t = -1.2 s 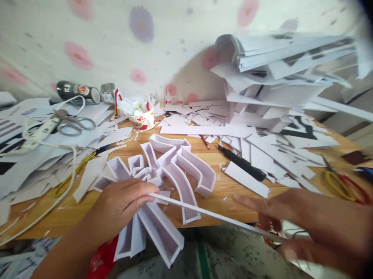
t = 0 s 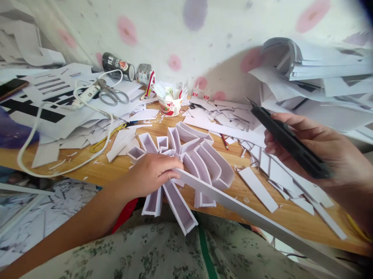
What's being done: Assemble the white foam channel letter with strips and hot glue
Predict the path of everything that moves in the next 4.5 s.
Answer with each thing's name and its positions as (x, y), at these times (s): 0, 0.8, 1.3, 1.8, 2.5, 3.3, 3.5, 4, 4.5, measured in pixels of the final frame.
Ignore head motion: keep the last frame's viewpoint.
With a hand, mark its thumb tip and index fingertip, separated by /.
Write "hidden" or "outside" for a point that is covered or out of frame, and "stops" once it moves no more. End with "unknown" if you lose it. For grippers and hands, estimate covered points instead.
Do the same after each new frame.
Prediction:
long white foam strip: (262, 223) (212, 196) (274, 232) (261, 220) (272, 230) (270, 238) (269, 239) (293, 259) (249, 222)
black utility knife: (274, 166) (288, 269) (212, 236) (200, 225) (209, 248) (192, 260) (188, 263) (176, 272) hidden

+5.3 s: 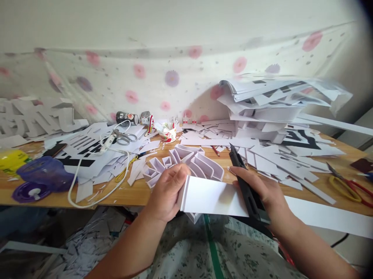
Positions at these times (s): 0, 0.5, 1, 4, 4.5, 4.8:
long white foam strip: hidden (333, 158) (246, 139) (259, 139) stops
small white foam piece: (185, 194) (164, 197) (152, 198) hidden (194, 170) (193, 171)
black utility knife: (248, 186) (249, 135) (196, 130) (225, 156) stops
blue hot glue gun: hidden hidden hidden outside (339, 177) (308, 172)
right hand: (239, 186)/(229, 170) (247, 139)/(235, 124) (196, 135)/(193, 129) (336, 178)/(344, 178) unknown

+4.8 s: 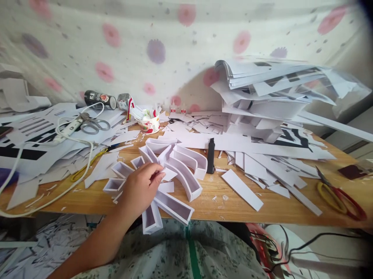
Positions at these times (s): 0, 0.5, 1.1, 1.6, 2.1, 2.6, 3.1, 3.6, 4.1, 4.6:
blue hot glue gun: (312, 180) (256, 168) (220, 162) (230, 162) (216, 188) (212, 192) (213, 193) (214, 193) (217, 191) (214, 193)
left hand: (163, 172)/(163, 174) (165, 171)/(163, 171) (165, 171)/(164, 172) (165, 171)/(164, 171) (165, 173)/(165, 174) (170, 177)/(171, 179) (170, 179)/(171, 181) (165, 179)/(167, 180) (157, 179)/(158, 179) (160, 179)/(162, 178)

